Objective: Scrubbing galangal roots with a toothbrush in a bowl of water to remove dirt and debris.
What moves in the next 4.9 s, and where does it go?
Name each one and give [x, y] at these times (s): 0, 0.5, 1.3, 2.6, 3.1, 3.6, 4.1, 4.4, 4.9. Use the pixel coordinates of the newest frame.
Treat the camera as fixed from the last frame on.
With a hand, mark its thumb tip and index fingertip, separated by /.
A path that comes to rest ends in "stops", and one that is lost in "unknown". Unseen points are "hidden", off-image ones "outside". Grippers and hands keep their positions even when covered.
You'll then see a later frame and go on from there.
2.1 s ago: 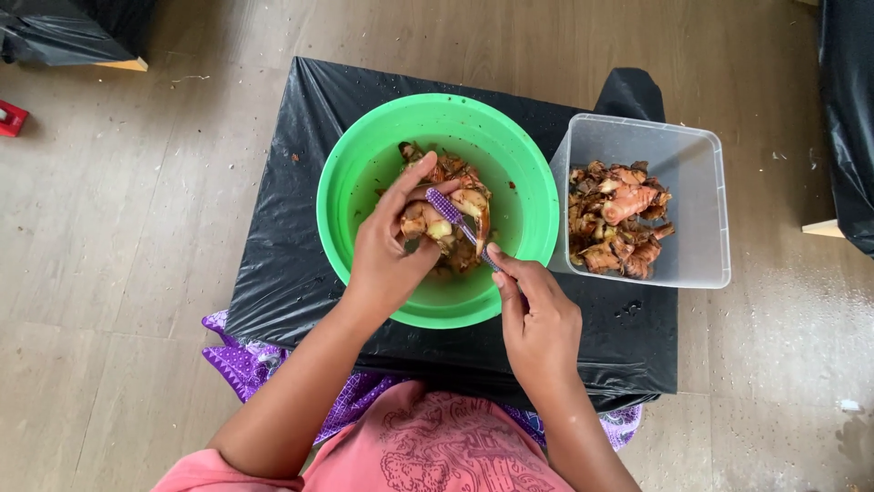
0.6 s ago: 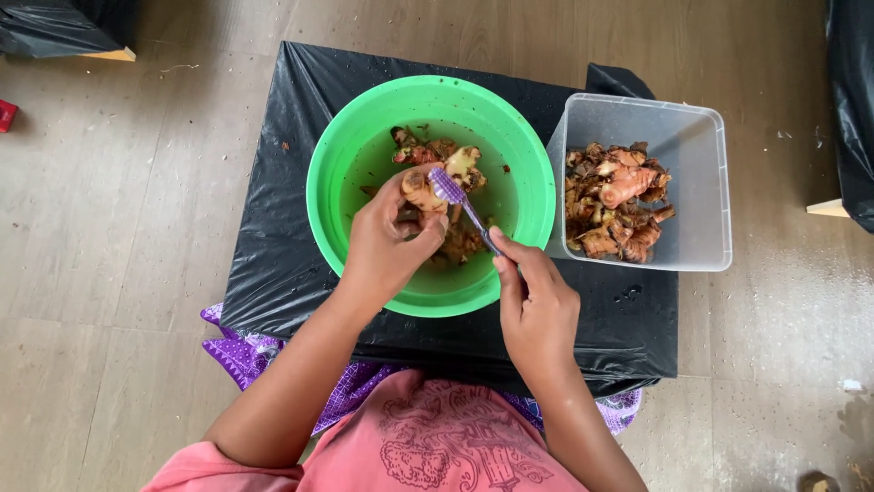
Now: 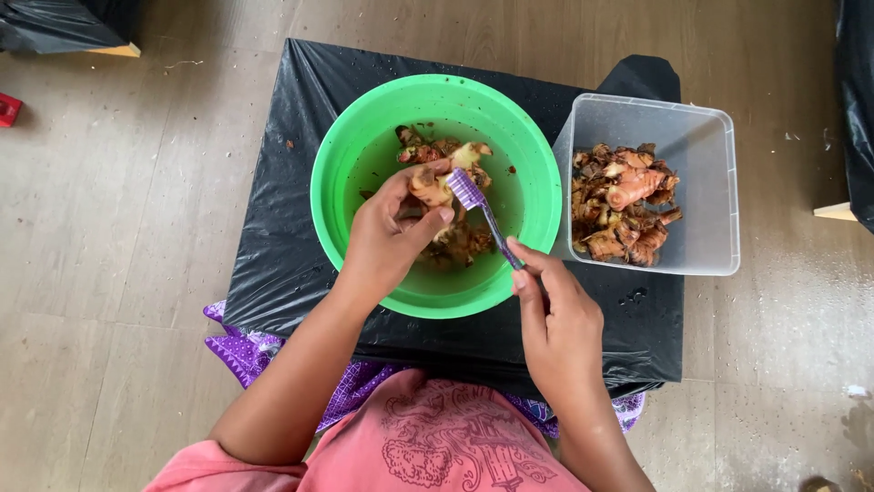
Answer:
purple toothbrush: [492, 223] [471, 223] [478, 232] [496, 224] [505, 221] [500, 222] [507, 237] [495, 227] [489, 225]
branched galangal root with pale shoot: [448, 179] [458, 178] [455, 200] [458, 200] [453, 196] [462, 202] [424, 203] [427, 199] [434, 196]
left hand: [450, 213]/[441, 169] [459, 216]/[446, 175] [459, 227]/[451, 203] [464, 229]/[461, 191] [456, 223]/[452, 187] [464, 228]/[462, 193] [373, 225]/[390, 217] [397, 216]/[418, 185] [395, 221]/[414, 208]
right hand: [523, 271]/[509, 243] [490, 273]/[485, 241] [507, 264]/[496, 246] [514, 266]/[505, 234] [522, 260]/[514, 228] [520, 262]/[512, 229] [532, 259]/[521, 243] [515, 245]/[506, 234] [515, 248]/[503, 228]

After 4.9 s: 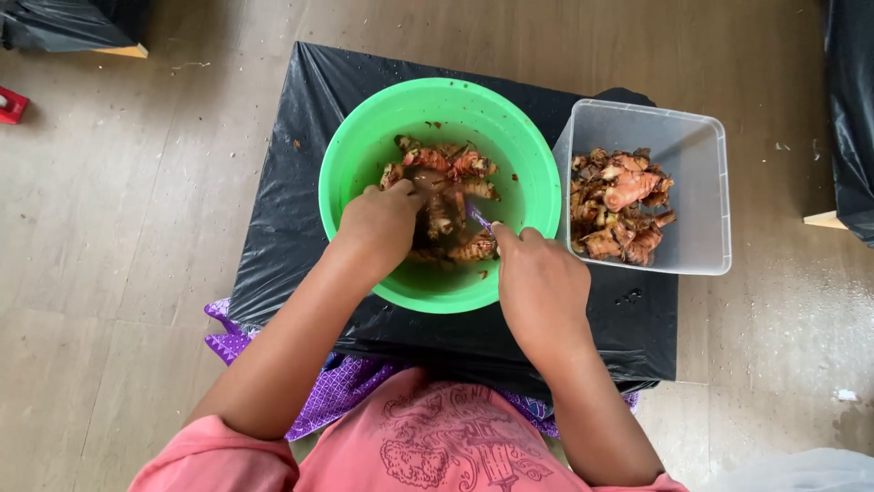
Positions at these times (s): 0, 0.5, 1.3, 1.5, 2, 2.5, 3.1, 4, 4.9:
purple toothbrush: [486, 225] [497, 212] [494, 205] [493, 215] [495, 215] [508, 215] [485, 235] [517, 210] [510, 216]
branched galangal root with pale shoot: [432, 198] [425, 185] [453, 207] [435, 193] [439, 197] [435, 194] [407, 179] [441, 186] [435, 186]
left hand: [394, 222]/[412, 210] [434, 198]/[433, 161] [458, 217]/[462, 183] [445, 200]/[446, 166] [454, 205]/[451, 176] [443, 205]/[440, 167] [426, 203]/[353, 125] [449, 207]/[421, 139] [442, 203]/[420, 142]
right hand: [511, 248]/[499, 229] [526, 241]/[510, 213] [513, 244]/[505, 210] [514, 257]/[505, 225] [522, 256]/[511, 221] [529, 255]/[520, 222] [509, 268]/[498, 238] [538, 243]/[532, 213] [535, 247]/[525, 219]

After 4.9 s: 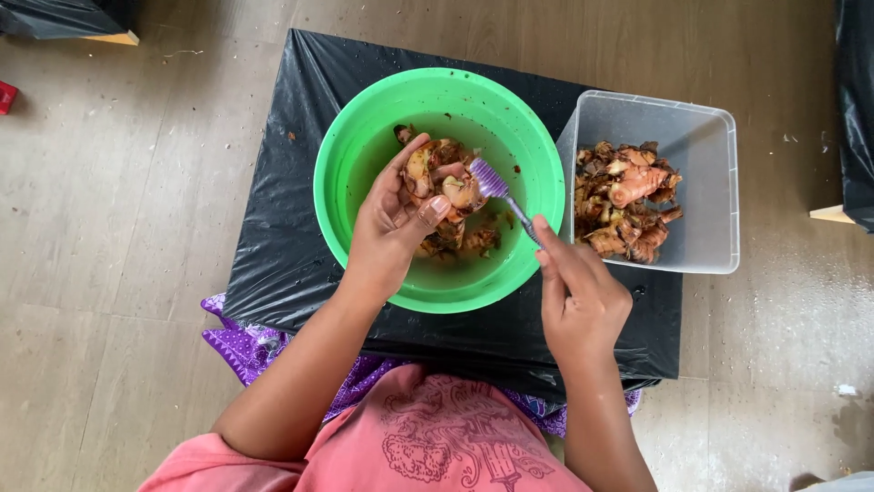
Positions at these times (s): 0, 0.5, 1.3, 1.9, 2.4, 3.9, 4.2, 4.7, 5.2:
purple toothbrush: [519, 215] [497, 233] [529, 214] [492, 231] [492, 230] [505, 206] [501, 207] [512, 208] [497, 215]
branched galangal root with pale shoot: [441, 182] [444, 180] [415, 175] [429, 207] [420, 168] [431, 191] stops
left hand: [449, 200]/[426, 136] [443, 198]/[425, 137] [409, 201]/[389, 128] [406, 232]/[395, 212] [420, 209]/[408, 176] [441, 202]/[434, 180] [442, 201]/[437, 183] [426, 198]/[423, 180] [435, 201]/[427, 175]
right hand: [544, 247]/[534, 218] [524, 261]/[514, 234] [549, 235]/[544, 226] [503, 251]/[496, 240] [519, 251]/[506, 233] [531, 240]/[517, 206] [528, 244]/[511, 212] [539, 248]/[524, 213] [530, 253]/[509, 220]

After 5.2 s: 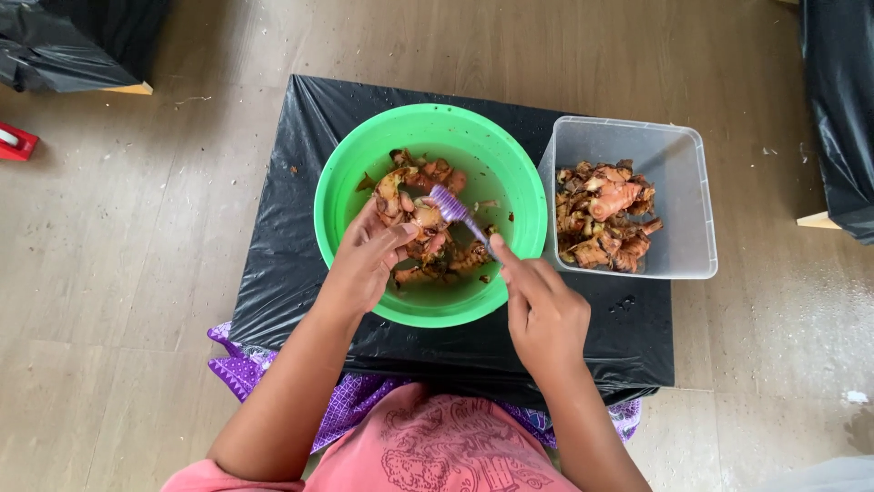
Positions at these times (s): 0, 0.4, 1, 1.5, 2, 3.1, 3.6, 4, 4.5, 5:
purple toothbrush: [479, 234] [499, 231] [476, 239] [506, 230] [476, 229] [485, 200] [492, 248] [504, 258] [481, 246] [492, 249]
branched galangal root with pale shoot: [414, 213] [401, 197] [426, 221] [421, 194] [437, 201] [446, 219] [425, 198] [445, 210] [452, 221] [451, 213]
left hand: [421, 223]/[413, 200] [404, 215]/[391, 195] [395, 242]/[402, 211] [412, 227]/[403, 137] [448, 237]/[431, 165] [450, 245]/[425, 158] [418, 220]/[378, 148] [444, 236]/[404, 155] [462, 251]/[439, 171] [460, 242]/[422, 156]
right hand: [512, 268]/[491, 237] [524, 258]/[509, 236] [493, 255]/[489, 256] [534, 261]/[522, 236] [495, 263]/[481, 230] [499, 237]/[493, 205] [513, 266]/[505, 257] [486, 234]/[488, 210] [471, 208]/[478, 213] [498, 208]/[486, 211]

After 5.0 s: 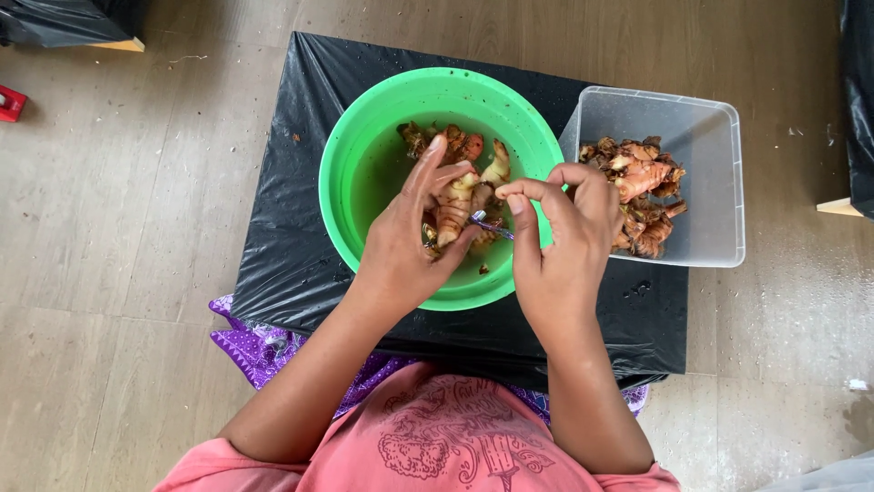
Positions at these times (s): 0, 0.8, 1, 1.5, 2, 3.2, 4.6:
purple toothbrush: [508, 235] [511, 250] [513, 250] [503, 238] [514, 240] [500, 209] [517, 197]
branched galangal root with pale shoot: [466, 195] [448, 180] [447, 177] [447, 162] [446, 161] [460, 178] [437, 195]
left hand: [473, 227]/[437, 132] [444, 205]/[395, 123] [444, 204]/[395, 126] [451, 213]/[411, 130] [447, 209]/[424, 139] [456, 225]/[442, 160] [402, 177]/[438, 177]
right hand: [517, 192]/[503, 194] [456, 266]/[467, 274] [456, 263]/[465, 268] [513, 254]/[508, 238] [537, 260]/[523, 236] [519, 225]/[509, 208] [535, 218]/[523, 195]

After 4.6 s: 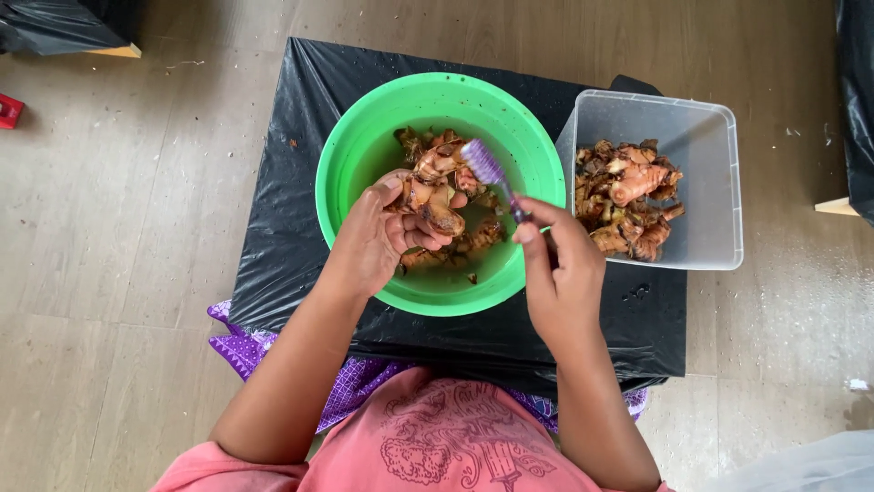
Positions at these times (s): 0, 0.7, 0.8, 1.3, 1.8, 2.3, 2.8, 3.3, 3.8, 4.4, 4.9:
purple toothbrush: [511, 200] [496, 226] [488, 236] [488, 222] [493, 219] [508, 213] [488, 220] [491, 197] [503, 198] [491, 215] [467, 237]
branched galangal root with pale shoot: [432, 198] [415, 168] [411, 165] [429, 167] [437, 190] [425, 172] [414, 176] [428, 211] [420, 211] [416, 205] [411, 212]
left hand: [396, 181]/[432, 180] [374, 183]/[406, 147] [387, 177]/[405, 153] [415, 189]/[409, 157] [453, 215]/[436, 142] [427, 202]/[415, 136] [417, 200]/[418, 148] [418, 242]/[439, 168] [409, 236]/[434, 170] [396, 179]/[408, 153] [388, 168]/[436, 165]
right hand: [529, 220]/[517, 197] [517, 242]/[503, 219] [507, 247]/[493, 224] [506, 242]/[496, 217] [468, 224]/[470, 216] [527, 242]/[520, 214] [500, 240]/[497, 226] [505, 221]/[501, 202] [524, 222]/[512, 199] [504, 230]/[495, 212] [485, 243]/[472, 229]

